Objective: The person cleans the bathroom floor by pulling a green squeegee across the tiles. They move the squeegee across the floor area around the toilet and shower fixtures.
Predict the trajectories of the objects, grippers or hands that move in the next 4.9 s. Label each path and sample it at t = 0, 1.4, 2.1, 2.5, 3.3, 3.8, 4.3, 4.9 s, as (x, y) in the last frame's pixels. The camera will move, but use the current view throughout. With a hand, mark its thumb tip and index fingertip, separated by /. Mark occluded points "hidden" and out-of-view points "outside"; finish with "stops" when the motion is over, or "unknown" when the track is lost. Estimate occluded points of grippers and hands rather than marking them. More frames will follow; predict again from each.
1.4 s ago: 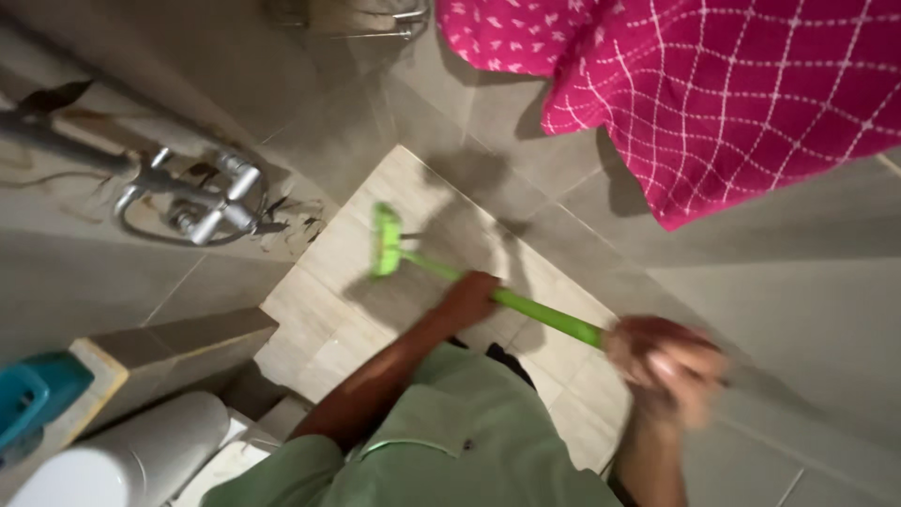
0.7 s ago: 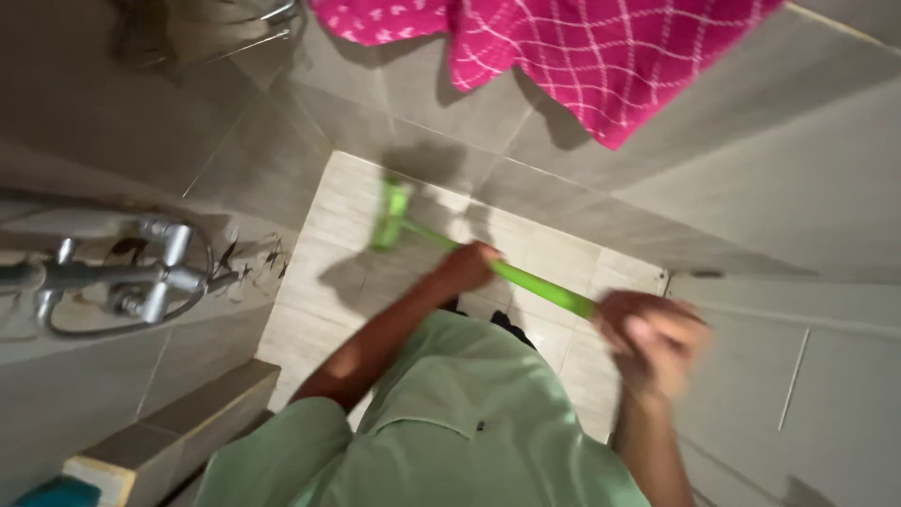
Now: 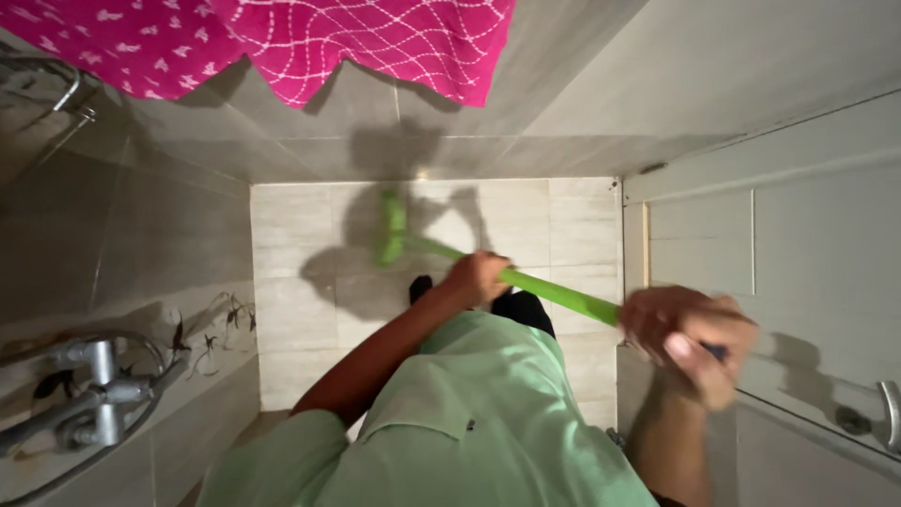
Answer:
green long-handled floor squeegee: (521, 280) (649, 228) (663, 305) (834, 289) (868, 329) (656, 417) (745, 494) (806, 478)
left hand: (501, 280)/(506, 273) (606, 238)/(602, 221) (621, 292)/(616, 284) (737, 276)/(736, 265) (763, 303)/(766, 288) (611, 386)/(606, 385) (687, 439)/(682, 438) (727, 394)/(728, 389)
right hand: (674, 334)/(685, 357) (795, 205)/(786, 228) (815, 296)/(813, 320) outside outside (777, 429)/(795, 428) outside outside

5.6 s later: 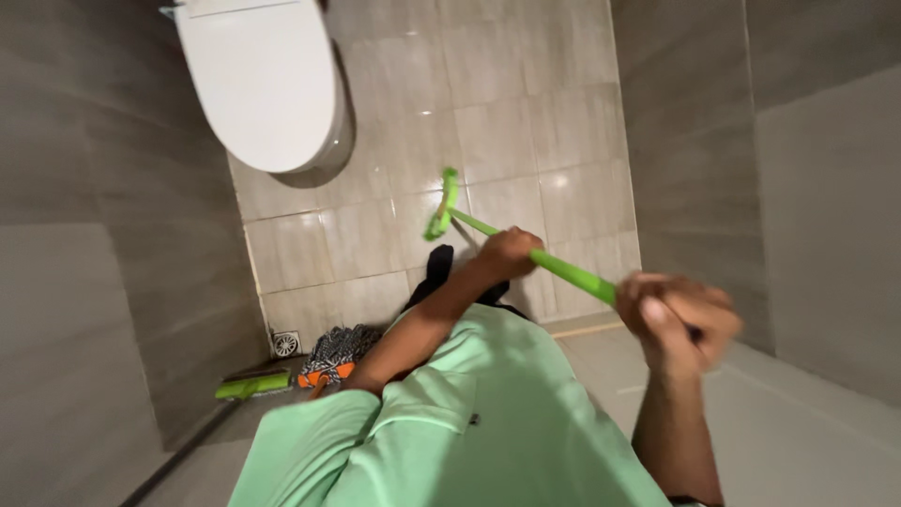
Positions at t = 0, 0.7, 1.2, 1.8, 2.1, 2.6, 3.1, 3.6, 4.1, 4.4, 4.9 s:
green long-handled floor squeegee: (543, 259) (396, 244) (401, 257) (475, 266) (439, 243) (565, 248) (654, 234) (654, 156) (641, 114) (728, 72) (556, 52)
left hand: (531, 257)/(529, 259) (401, 236)/(403, 228) (425, 249)/(419, 244) (488, 252)/(493, 249) (441, 239)/(442, 236) (547, 253)/(548, 252) (612, 238)/(611, 239) (605, 174)/(612, 152) (615, 130)/(631, 118) (662, 125)/(658, 121) (550, 87)/(544, 79)
right hand: (650, 306)/(672, 343) (447, 233)/(450, 247) (481, 279)/(514, 301) (554, 350)/(580, 367) (509, 252)/(504, 276) (643, 289)/(655, 334) (767, 259)/(757, 288) (790, 197)/(774, 213) (716, 113)/(711, 124) outside/(884, 52) (641, 46)/(633, 59)

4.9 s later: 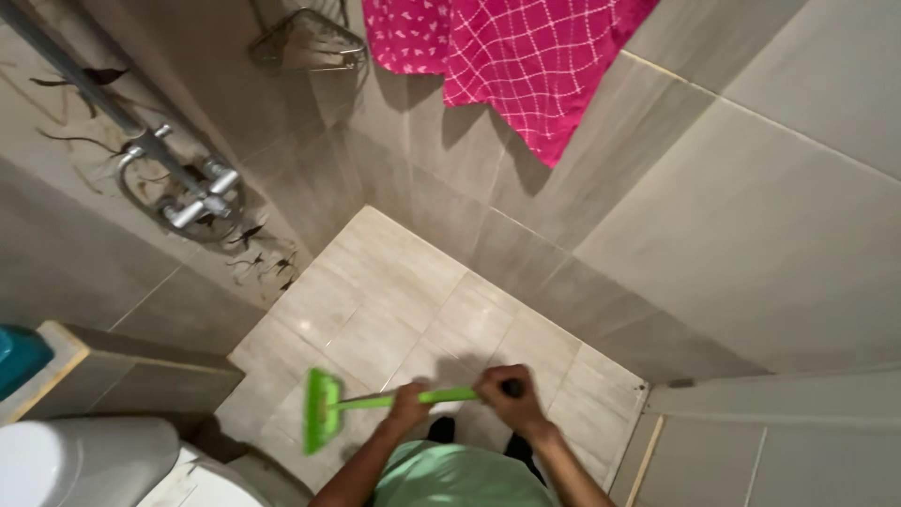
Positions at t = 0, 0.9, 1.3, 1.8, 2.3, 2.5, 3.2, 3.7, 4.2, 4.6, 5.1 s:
green long-handled floor squeegee: (429, 397) (439, 378) (432, 391) (517, 386) (478, 391) (595, 398) (655, 382) (842, 466) (668, 463) outside outside
left hand: (442, 395)/(433, 393) (453, 381)/(438, 381) (435, 394)/(429, 394) (516, 391)/(512, 393) (468, 399)/(467, 399) (569, 408)/(574, 405) (617, 382)/(614, 371) (751, 457)/(757, 449) (624, 456)/(623, 446) outside outside/(618, 504)
right hand: (484, 377)/(488, 388) (491, 377)/(493, 390) (505, 397)/(507, 411) (554, 400)/(577, 422) (595, 379)/(581, 409) (738, 409)/(726, 445) (808, 416)/(788, 429) outside (854, 486)/outside outside outside

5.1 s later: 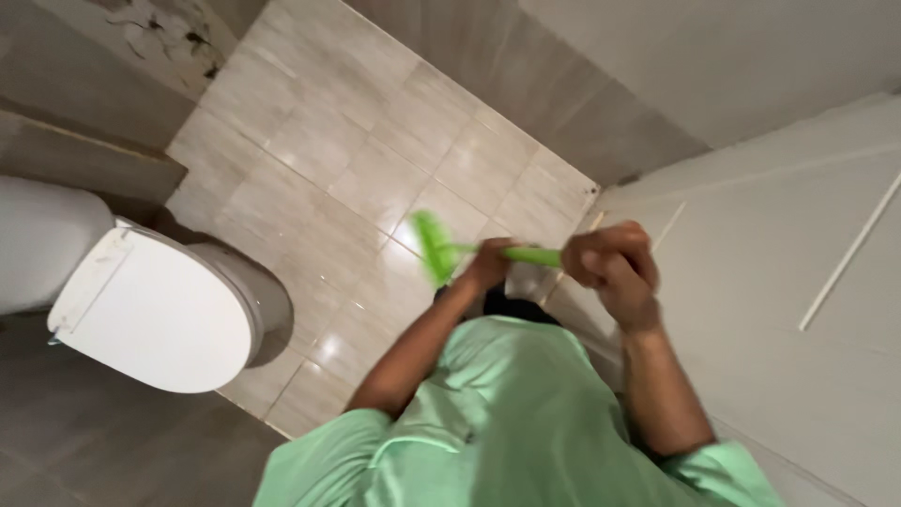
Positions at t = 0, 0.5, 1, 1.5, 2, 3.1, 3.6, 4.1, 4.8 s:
green long-handled floor squeegee: (517, 253) (511, 296) (488, 269) (480, 290) (553, 258) (649, 179) (618, 176) (434, 266) (378, 379)
left hand: (511, 258)/(514, 253) (508, 302)/(509, 294) (486, 270)/(486, 267) (486, 284)/(484, 285) (546, 261)/(545, 259) (586, 226)/(589, 218) (603, 203)/(610, 196) (443, 270)/(438, 267) (408, 334)/(392, 317)
right hand: (588, 261)/(579, 272) (650, 320)/(646, 333) (572, 281)/(579, 294) (625, 278)/(636, 294) (681, 302)/(688, 316) outside (718, 160)/(703, 166) (552, 198)/(568, 231) (471, 450)/(489, 415)

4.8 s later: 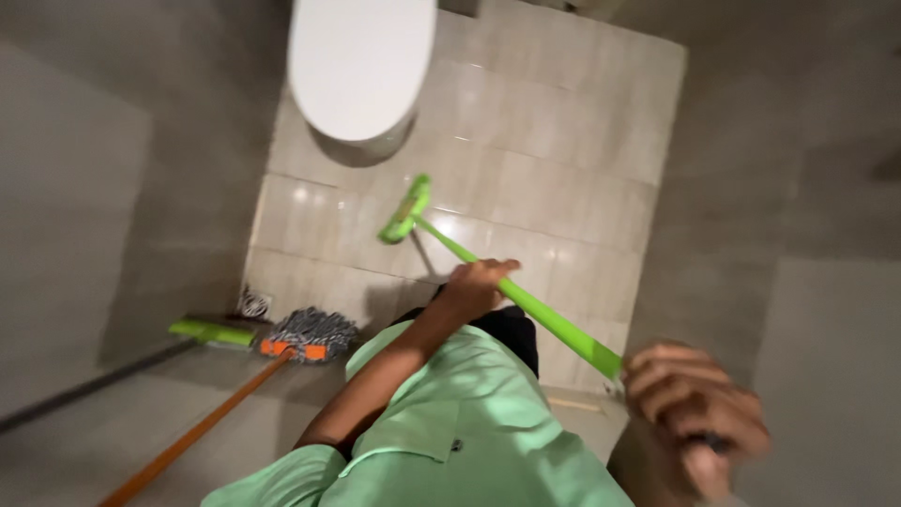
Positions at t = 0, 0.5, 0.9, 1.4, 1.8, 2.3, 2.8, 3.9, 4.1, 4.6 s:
green long-handled floor squeegee: (511, 290) (468, 272) (379, 266) (408, 290) (417, 300) (407, 313) (403, 298) (446, 263) (494, 263) (441, 295)
left hand: (505, 289)/(514, 267) (461, 271)/(473, 256) (379, 259)/(386, 254) (415, 294)/(421, 275) (428, 295)/(434, 281) (423, 306)/(433, 295) (420, 289)/(425, 273) (449, 255)/(455, 244) (495, 253)/(507, 250) (442, 290)/(444, 287)
right hand: (695, 444)/(676, 436) (550, 291)/(571, 330) (439, 274)/(462, 298) (516, 297)/(557, 326) (465, 322)/(508, 341) (448, 336)/(494, 337) (497, 382)/(546, 394) (500, 313)/(525, 344) (541, 344)/(569, 382) (519, 325)/(532, 346)

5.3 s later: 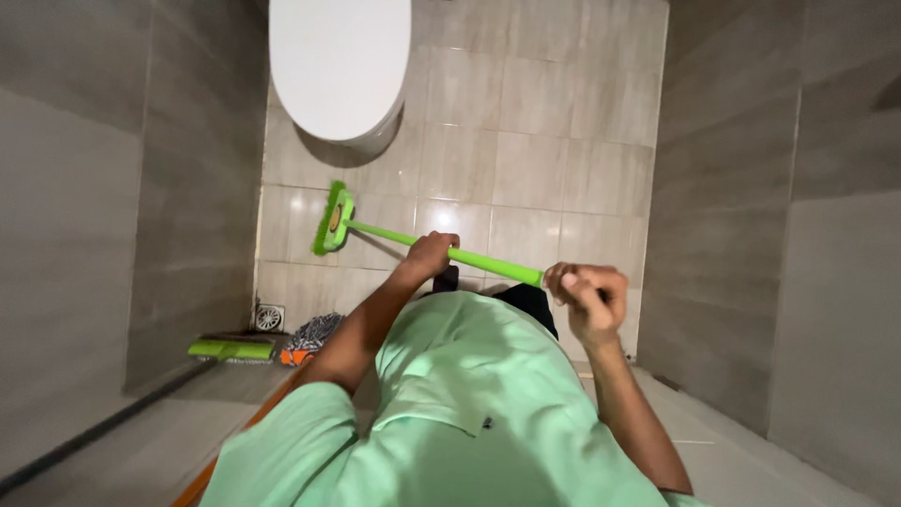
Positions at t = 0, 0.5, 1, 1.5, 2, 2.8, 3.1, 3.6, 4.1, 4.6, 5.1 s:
green long-handled floor squeegee: (460, 255) (612, 247) (604, 243) (738, 236) (718, 206) (643, 169) (760, 138) (676, 138) (690, 78) (705, 46) outside
left hand: (449, 257)/(459, 250) (589, 261)/(601, 252) (566, 253)/(570, 250) (671, 253)/(672, 247) (659, 226)/(651, 222) (599, 188)/(595, 188) (693, 178)/(690, 177) (630, 175)/(625, 170) (623, 136)/(629, 128) (667, 101)/(657, 104) (601, 51)/(606, 51)
right hand: (576, 279)/(593, 305) (786, 362)/(821, 396) (774, 275)/(772, 302) outside outside (790, 164)/(790, 194) outside (863, 92)/(845, 137) outside/(897, 50) outside outside

